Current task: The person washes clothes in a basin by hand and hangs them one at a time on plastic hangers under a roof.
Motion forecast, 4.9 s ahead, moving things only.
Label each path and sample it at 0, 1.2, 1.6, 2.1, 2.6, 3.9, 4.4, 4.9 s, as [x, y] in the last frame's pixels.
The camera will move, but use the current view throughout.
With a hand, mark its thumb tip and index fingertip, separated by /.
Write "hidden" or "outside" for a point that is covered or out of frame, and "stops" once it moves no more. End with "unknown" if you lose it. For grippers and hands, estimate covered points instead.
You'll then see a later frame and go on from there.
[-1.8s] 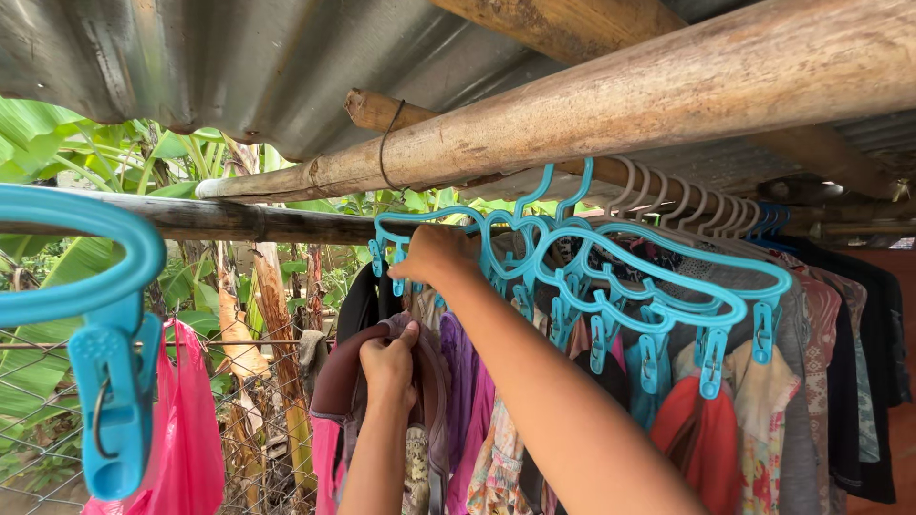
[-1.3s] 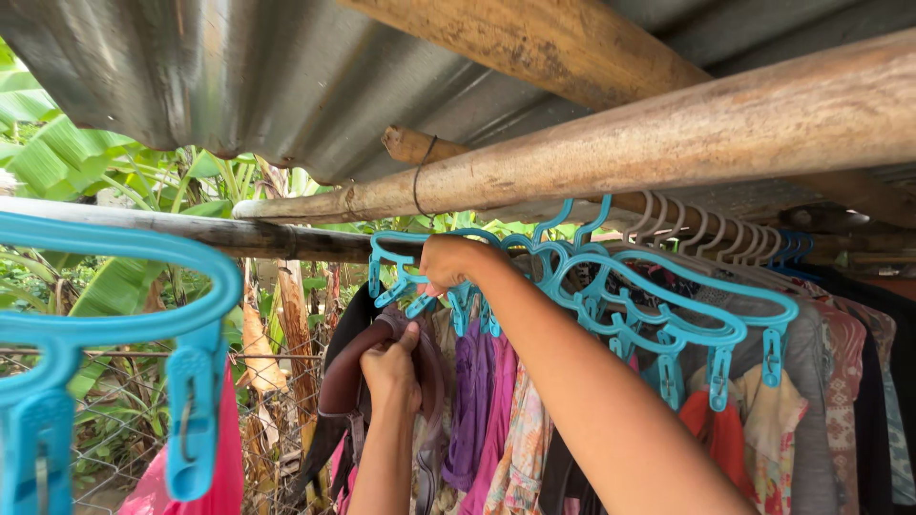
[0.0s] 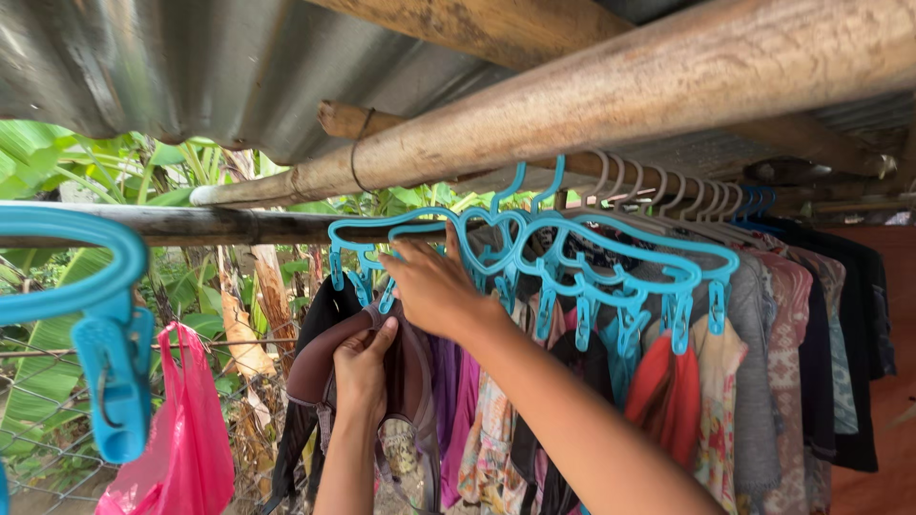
left hand: [392, 322]/[395, 316] outside outside outside outside outside outside outside
right hand: [402, 292]/[384, 252] outside outside outside outside outside outside outside

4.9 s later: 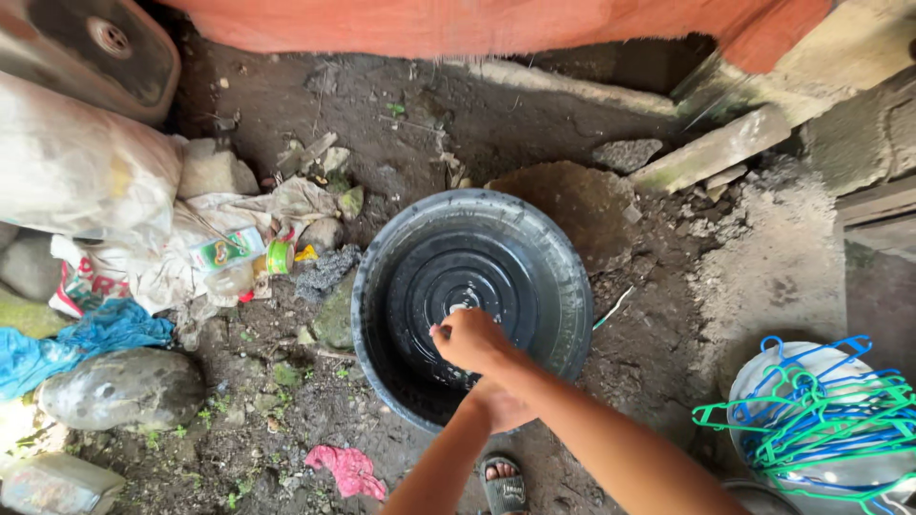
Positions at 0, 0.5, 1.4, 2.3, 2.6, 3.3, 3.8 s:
black underwear with red waistband: [488, 344] [488, 402] hidden hidden hidden hidden hidden
left hand: [542, 397]/[551, 390] [423, 338]/[415, 322] unknown
right hand: [428, 328]/[445, 334] [525, 333]/[481, 339] unknown

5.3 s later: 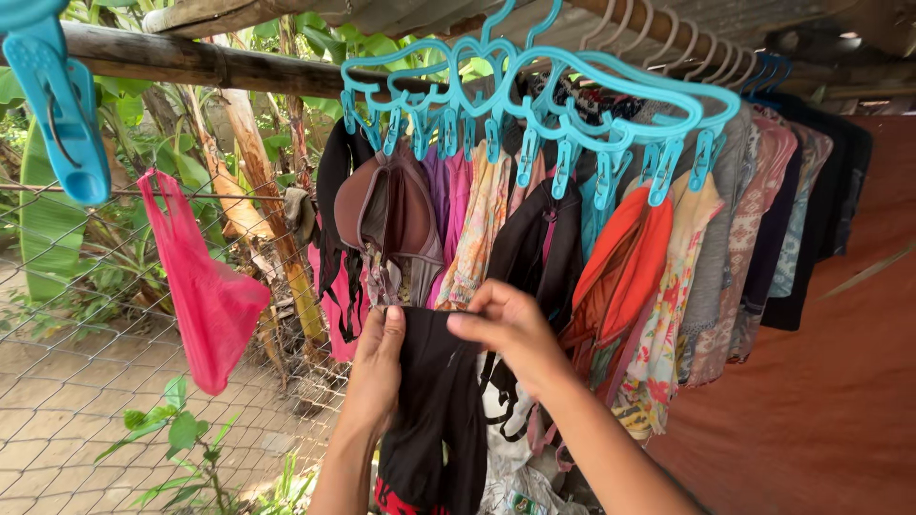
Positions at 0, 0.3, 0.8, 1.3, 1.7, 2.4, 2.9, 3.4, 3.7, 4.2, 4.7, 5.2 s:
black underwear with red waistband: [434, 408] [445, 394] [437, 350] [454, 299] [463, 275] [471, 280] [478, 270] [476, 270] [467, 268] [460, 265] [461, 264] [470, 258]
turquoise clip hanger: [484, 79] [484, 79] [484, 79] [490, 84] [484, 84] [486, 87] [486, 93] [488, 93] [489, 101] [485, 95] [486, 93] [486, 102]
left hand: [395, 313]/[411, 314] [422, 295]/[417, 287] [431, 261]/[438, 255] [480, 195]/[448, 185] [489, 178]/[459, 166] [494, 176]/[468, 156] [507, 163]/[473, 138] [446, 160]/[459, 172] [445, 164]/[457, 162] [440, 161]/[440, 160] [429, 153]/[431, 154] [452, 191]/[408, 161]
right hand: [457, 322]/[471, 318] [470, 300]/[485, 294] [463, 250]/[469, 248] [491, 128]/[533, 104] [484, 129]/[517, 123] [486, 110]/[522, 133] [483, 117]/[522, 133] [422, 109]/[447, 81] [438, 121]/[461, 72] [429, 106]/[454, 57] [448, 102]/[464, 65] [482, 115]/[485, 76]

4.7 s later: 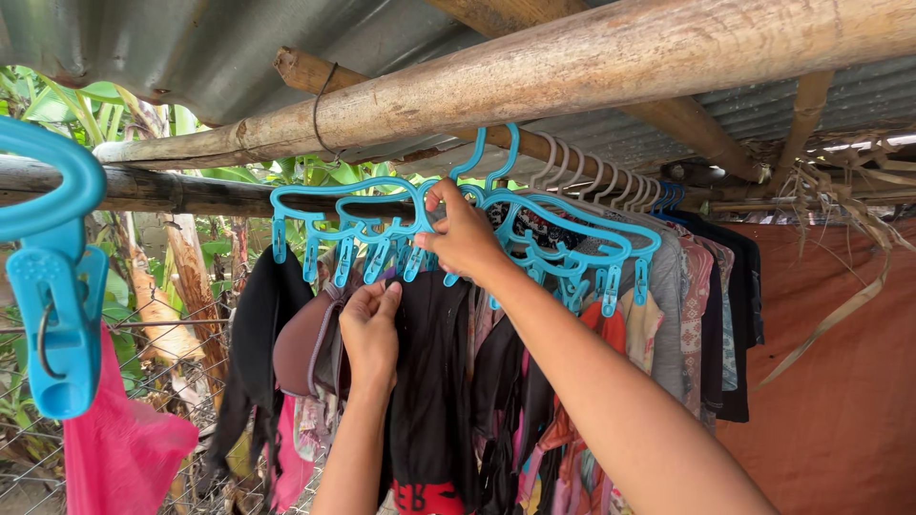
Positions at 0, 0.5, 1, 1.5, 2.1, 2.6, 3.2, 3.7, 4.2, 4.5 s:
turquoise clip hanger: [444, 215] [441, 239] stops
left hand: [397, 286]/[398, 285] [422, 326]/[376, 297] outside outside outside outside outside outside outside outside
right hand: [415, 239]/[431, 207] [453, 259]/[454, 221] outside outside outside outside outside outside outside outside

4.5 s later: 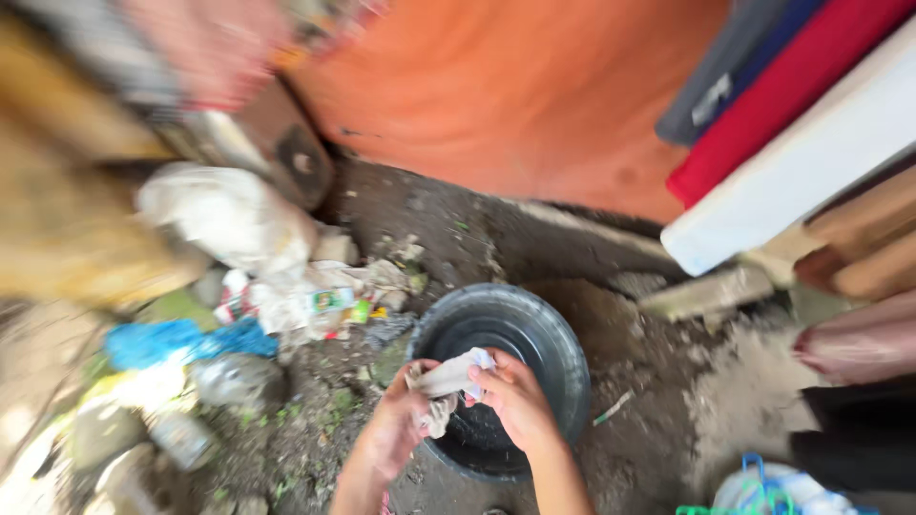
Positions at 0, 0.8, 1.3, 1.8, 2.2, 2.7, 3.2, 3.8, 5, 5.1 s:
beige ankle sock: [451, 381] outside hidden hidden hidden hidden hidden hidden hidden hidden
left hand: [428, 401]/[439, 366] outside unknown
right hand: [475, 373]/[467, 364] outside unknown

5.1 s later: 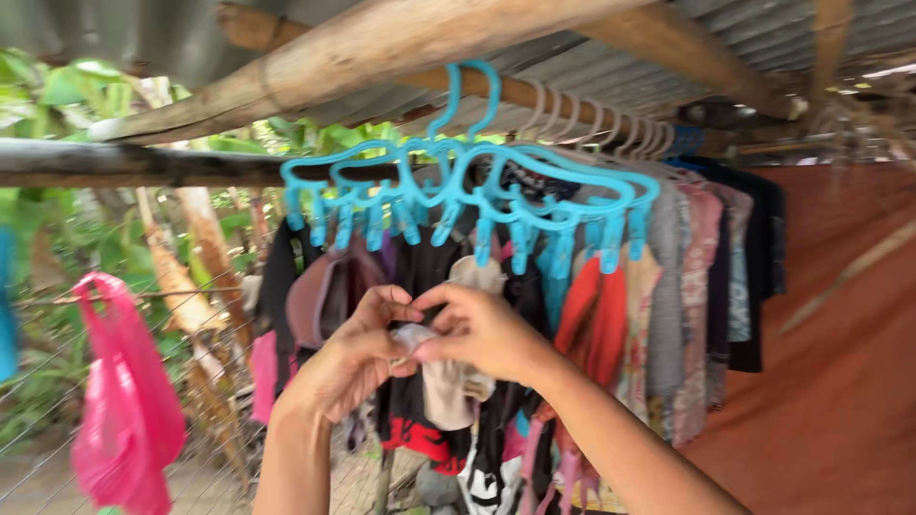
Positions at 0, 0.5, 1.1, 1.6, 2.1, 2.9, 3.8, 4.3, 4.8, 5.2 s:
beige ankle sock: [437, 375] [363, 347] [354, 359] [358, 358] [353, 359] [383, 355] [371, 367] [363, 341] [366, 315] [363, 312]
left hand: [400, 348]/[407, 298] [306, 321]/[318, 330] [331, 327]/[352, 351] [300, 300]/[313, 304] [323, 285]/[346, 286] [348, 300]/[355, 305] [360, 312]/[360, 293] [344, 287]/[356, 283] [359, 262]/[364, 261] [351, 260]/[358, 258]
right hand: [421, 353]/[415, 314] [397, 317]/[383, 332] [378, 298]/[384, 305] [372, 304]/[385, 313] [365, 278]/[389, 301] [377, 295]/[383, 298] [364, 288]/[352, 290] [386, 268]/[368, 236] [343, 216]/[360, 207] [361, 216]/[365, 218]

